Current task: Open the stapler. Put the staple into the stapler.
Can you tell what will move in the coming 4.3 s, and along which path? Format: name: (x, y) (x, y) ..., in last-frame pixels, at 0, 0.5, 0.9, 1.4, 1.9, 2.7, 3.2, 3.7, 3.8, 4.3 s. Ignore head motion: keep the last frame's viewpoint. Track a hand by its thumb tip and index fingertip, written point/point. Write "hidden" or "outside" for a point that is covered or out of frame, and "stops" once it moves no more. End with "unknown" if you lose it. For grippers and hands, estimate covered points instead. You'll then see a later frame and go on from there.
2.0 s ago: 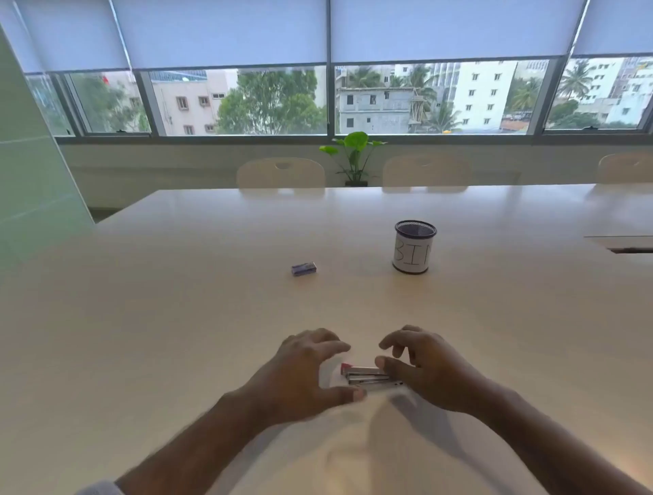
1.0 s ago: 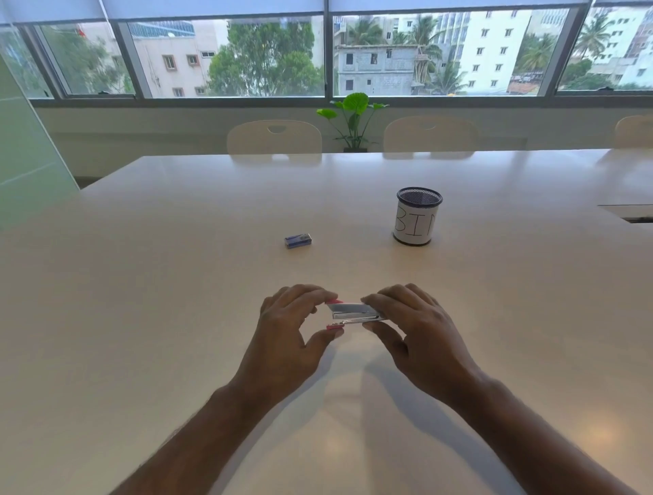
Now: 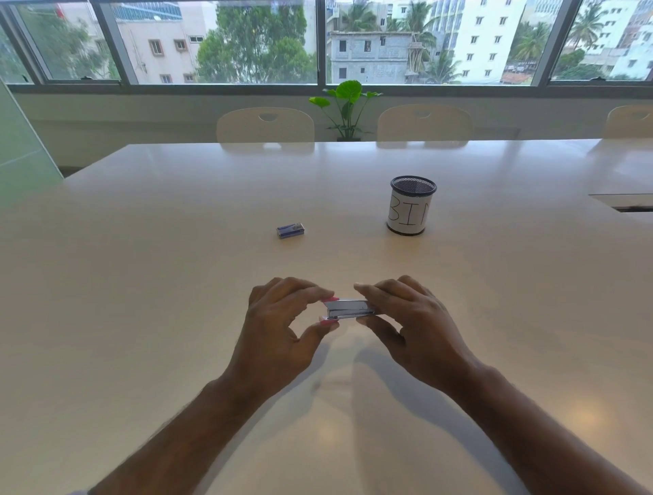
small metal stapler with pink ends: (351, 309) (351, 306) (352, 316) (342, 321) (357, 314) (366, 317) (360, 320) (349, 321) (350, 320) (352, 325)
left hand: (335, 319)/(330, 292) (343, 322)/(335, 286) (336, 324)/(329, 292) (343, 332)/(343, 316) (320, 322)/(318, 301) (330, 324)/(332, 298) (329, 324)/(332, 305) (320, 323)/(324, 304) stops
right hand: (364, 317)/(355, 291) (365, 316)/(358, 291) (344, 329)/(341, 300) (347, 321)/(341, 317) (393, 290)/(392, 273) (335, 304)/(339, 303) (332, 314)/(334, 319) (362, 319)/(354, 324) (361, 316)/(361, 324) (364, 325)/(357, 330)

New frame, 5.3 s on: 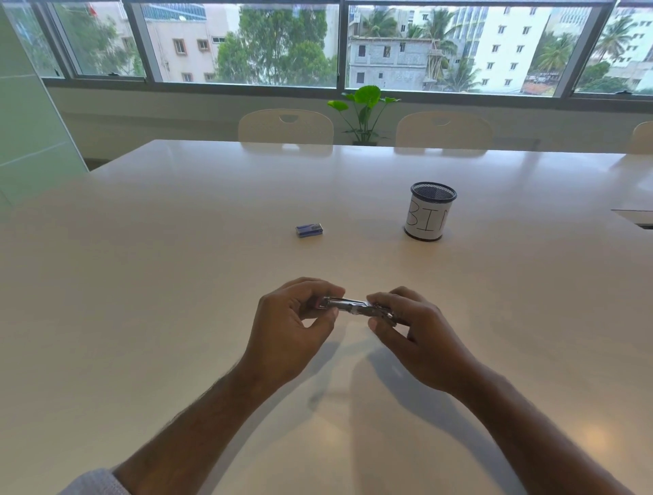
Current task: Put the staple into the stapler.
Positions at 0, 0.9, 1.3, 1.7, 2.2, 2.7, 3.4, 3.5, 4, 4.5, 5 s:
small metal stapler with pink ends: (369, 310) (367, 299) (372, 301) (374, 299) (374, 298) (368, 299) (369, 305) (371, 301) (375, 309) (376, 315) (371, 327)
left hand: (334, 310)/(343, 291) (321, 305)/(330, 290) (331, 306)/(337, 292) (336, 305)/(341, 286) (335, 304)/(340, 279) (335, 306)/(333, 291) (332, 303)/(331, 289) (333, 302)/(331, 287) (342, 312)/(339, 296) (344, 320)/(342, 310) (340, 326)/(335, 318)
right hand: (374, 319)/(363, 303) (370, 322)/(366, 291) (373, 321)/(371, 294) (376, 308)/(376, 287) (375, 305)/(379, 286) (369, 306)/(374, 288) (367, 307)/(374, 296) (368, 305)/(375, 296) (349, 323)/(380, 310) (365, 330)/(372, 306) (374, 336)/(368, 327)

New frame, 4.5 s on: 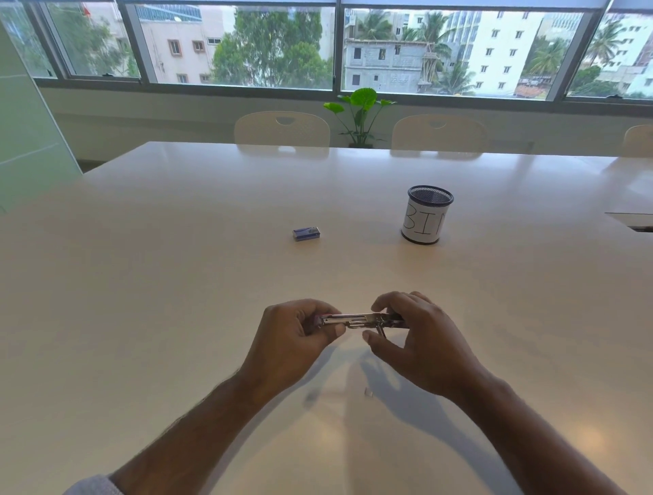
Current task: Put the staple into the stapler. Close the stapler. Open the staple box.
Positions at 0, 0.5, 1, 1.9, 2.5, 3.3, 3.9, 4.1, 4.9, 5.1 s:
small metal stapler with pink ends: (375, 320) (370, 332) (374, 338) stops
small blue and white staple box: (306, 234) (306, 234) (306, 234) (306, 234) (306, 234) (306, 234) (307, 234) (308, 235) (344, 269) (354, 280)
left hand: (343, 325)/(341, 315) (339, 331)/(334, 323) (342, 336)/(334, 327) (309, 291)/(286, 254) (314, 287)/(292, 253) (314, 282)/(298, 261) (306, 239)/(294, 226) (302, 239)/(297, 232) (345, 287)/(340, 265) (352, 297)/(349, 272)
right hand: (365, 336)/(371, 312) (373, 341)/(367, 332) (371, 347)/(365, 311) (360, 374)/(346, 368) (418, 186)/(415, 178) (433, 180)/(424, 178) (379, 218)/(372, 217) (375, 228)/(370, 227) (363, 266)/(358, 273) (374, 278)/(371, 282)

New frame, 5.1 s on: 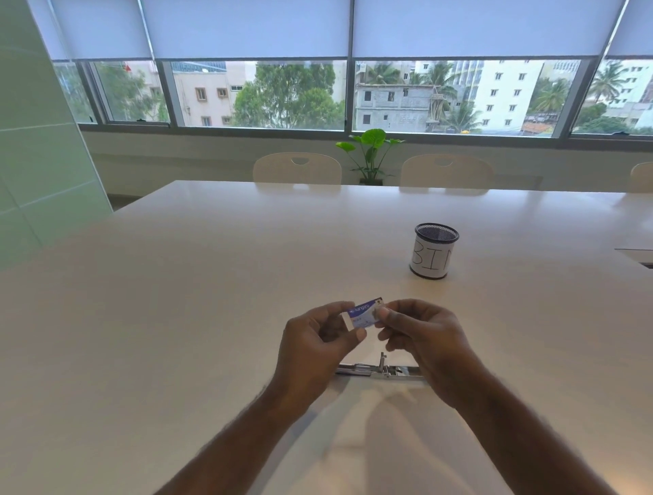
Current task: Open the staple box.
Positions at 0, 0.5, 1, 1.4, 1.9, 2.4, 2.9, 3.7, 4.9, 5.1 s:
small blue and white staple box: (363, 314) (373, 321) (368, 324) (371, 324) (369, 326) (378, 321) (372, 326) (364, 329) stops
short silver staple strip: hidden hidden hidden hidden hidden (336, 344) (335, 325) hidden hidden hidden
left hand: (362, 331)/(358, 307) (350, 337)/(359, 315) (355, 334)/(355, 321) (346, 336)/(357, 323) (338, 346)/(357, 332) (334, 347)/(347, 324) (331, 326)/(332, 312) (338, 318)/(340, 311) (354, 331)/(354, 332) (351, 325)/(355, 330)
right hand: (381, 312)/(379, 316) (390, 316)/(387, 323) (386, 318)/(383, 325) (389, 317)/(385, 323) (386, 319)/(383, 326) (395, 315)/(392, 320) (389, 319)/(387, 324) (379, 325)/(378, 329) stops

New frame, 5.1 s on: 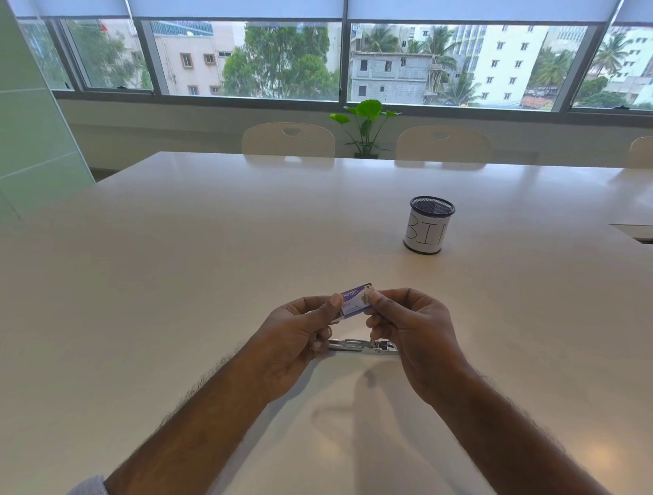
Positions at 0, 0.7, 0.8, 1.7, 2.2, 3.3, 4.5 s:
small blue and white staple box: (355, 300) (362, 294) (366, 293) (370, 296) (361, 292) (359, 295) (349, 291)
left hand: (341, 300)/(346, 304) (339, 304)/(342, 285) (341, 303)/(344, 284) (346, 303)/(348, 289) (342, 302)/(348, 294) (337, 303)/(349, 294) (329, 287)/(335, 286)
right hand: (372, 295)/(369, 302) (372, 293)/(370, 274) (358, 301)/(366, 274) (357, 308)/(365, 276) (352, 311)/(366, 264) (360, 303)/(365, 271) (353, 302)/(365, 282)

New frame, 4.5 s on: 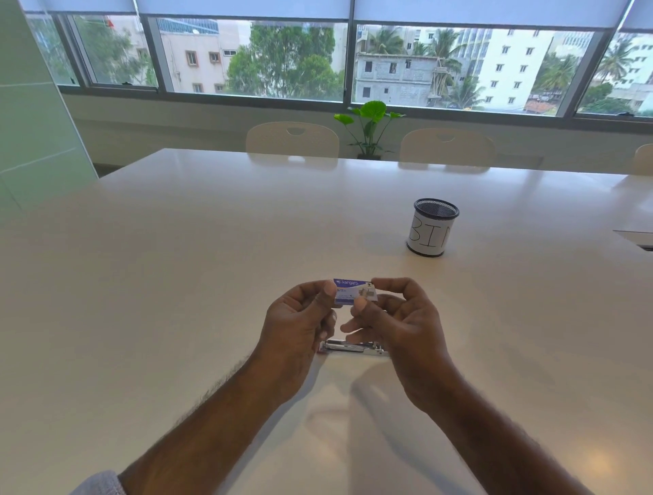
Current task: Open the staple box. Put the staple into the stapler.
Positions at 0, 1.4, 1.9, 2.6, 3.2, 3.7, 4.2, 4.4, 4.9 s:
small blue and white staple box: (353, 292) (330, 250) stops
short silver staple strip: hidden hidden hidden (338, 317) (351, 338) (354, 343) (351, 346) (351, 346) hidden
left hand: (333, 287)/(339, 287) (292, 316)/(294, 279) (302, 298)/(296, 280) (334, 295)/(332, 295) (342, 328)/(338, 318) (334, 354)/(337, 343) stops
right hand: (357, 303)/(369, 284) (332, 259)/(342, 248) (316, 273)/(312, 262) (341, 315)/(335, 297) (356, 341)/(353, 334) (358, 344)/(356, 340) (359, 345)/(355, 346) (358, 346)/(354, 339) (350, 359)/(342, 350)

